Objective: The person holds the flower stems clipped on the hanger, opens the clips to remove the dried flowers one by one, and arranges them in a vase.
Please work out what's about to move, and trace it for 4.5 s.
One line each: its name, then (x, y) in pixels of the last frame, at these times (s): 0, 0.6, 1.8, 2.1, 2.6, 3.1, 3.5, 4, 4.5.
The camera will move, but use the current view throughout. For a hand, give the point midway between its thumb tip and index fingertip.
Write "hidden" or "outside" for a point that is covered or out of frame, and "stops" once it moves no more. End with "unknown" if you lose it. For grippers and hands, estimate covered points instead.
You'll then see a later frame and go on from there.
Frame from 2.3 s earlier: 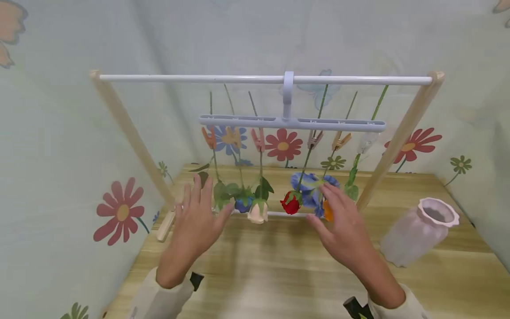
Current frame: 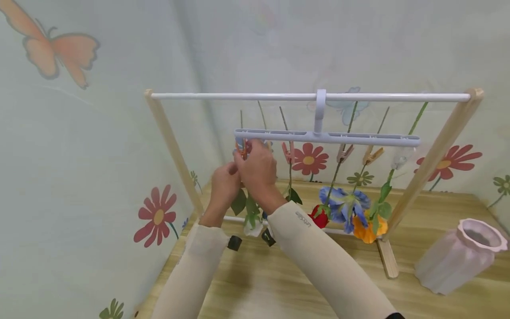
white rose with stem: (251, 208) (257, 210) (254, 212) (247, 212) (233, 211) (232, 213) (278, 196) (251, 217) (262, 211)
left hand: (241, 166) (243, 170) (240, 173) (232, 179) (226, 181) (237, 183) (272, 199) (301, 213) (308, 220)
right hand: (237, 148) (241, 147) (237, 147) (239, 148) (240, 151) (265, 159) (295, 188) (312, 211) (314, 218)

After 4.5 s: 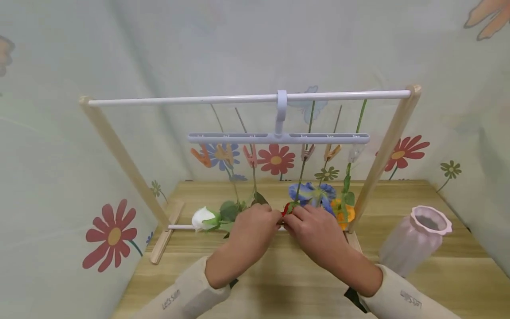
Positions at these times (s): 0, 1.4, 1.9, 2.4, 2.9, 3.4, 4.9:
white rose with stem: (223, 219) (329, 151) (459, 152) (462, 174) (446, 173) (425, 201) (425, 201)
blue rose with stem: (237, 195) (237, 195) (237, 195) (231, 200) (225, 201) (213, 203) (211, 216)
left hand: (273, 223) (226, 178) (232, 174) (231, 173) (226, 174) (228, 173) (225, 179)
right hand: (279, 221) (355, 195) (444, 170) (436, 198) (441, 205) unknown

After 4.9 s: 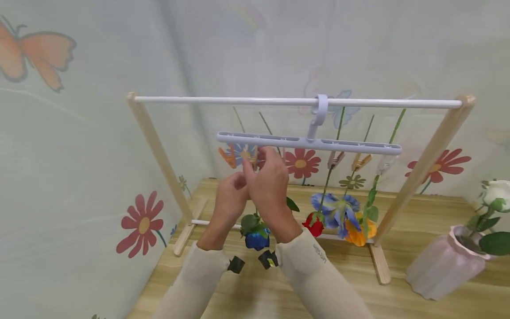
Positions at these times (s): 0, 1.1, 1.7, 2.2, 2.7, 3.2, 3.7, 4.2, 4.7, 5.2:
blue rose with stem: (257, 217) (250, 222) (240, 233) (228, 246) (218, 252) (231, 222) (206, 218) (222, 211) (232, 208) (254, 187)
left hand: (253, 180) (252, 182) (250, 194) (246, 209) (237, 219) (236, 221) (256, 211) (273, 213) (279, 213) (295, 216)
right hand: (245, 154) (246, 156) (241, 154) (243, 155) (243, 157) (257, 170) (261, 205) (277, 214) (283, 213) (301, 205)

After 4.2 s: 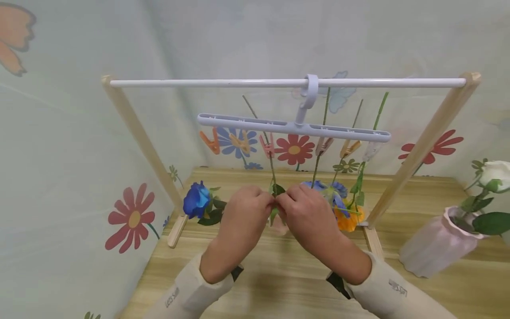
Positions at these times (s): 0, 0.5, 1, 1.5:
blue rose with stem: (215, 205) (223, 201) (247, 179) (353, 143)
left hand: (269, 203) (275, 203) (292, 206) (265, 173)
right hand: (273, 204) (279, 203) (298, 194) (368, 178)

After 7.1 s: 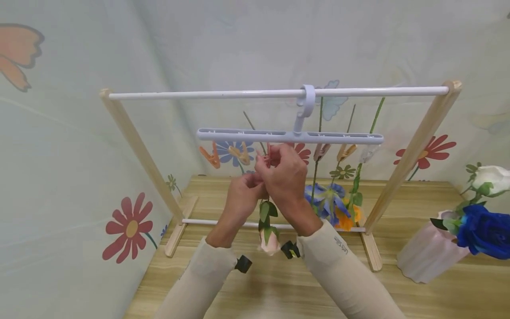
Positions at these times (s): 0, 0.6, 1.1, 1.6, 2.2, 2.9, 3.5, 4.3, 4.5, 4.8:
peach rose with stem: (267, 213) (253, 226) (245, 220) (225, 222) (228, 222) (226, 222) (232, 218) (278, 203) (301, 200) (318, 202)
left hand: (265, 182) (263, 198) (255, 205) (249, 212) (257, 213) (268, 220) (273, 220) (286, 230) (286, 225) (286, 206)
right hand: (260, 154) (259, 153) (258, 154) (261, 159) (265, 192) (271, 219) (275, 220) (313, 216) (329, 214) (349, 217)

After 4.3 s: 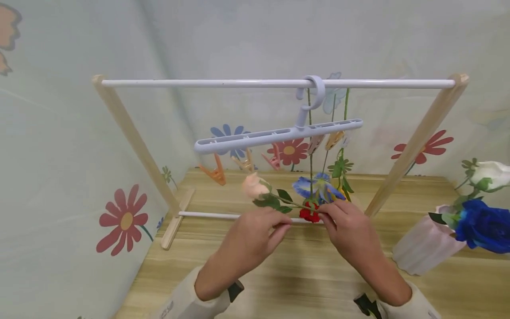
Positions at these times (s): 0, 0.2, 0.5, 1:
peach rose with stem: (277, 198) (300, 194) (317, 196) (352, 186)
left hand: (286, 224) (285, 219) (285, 200) (297, 173)
right hand: (312, 211) (328, 208) (348, 212) (370, 210)

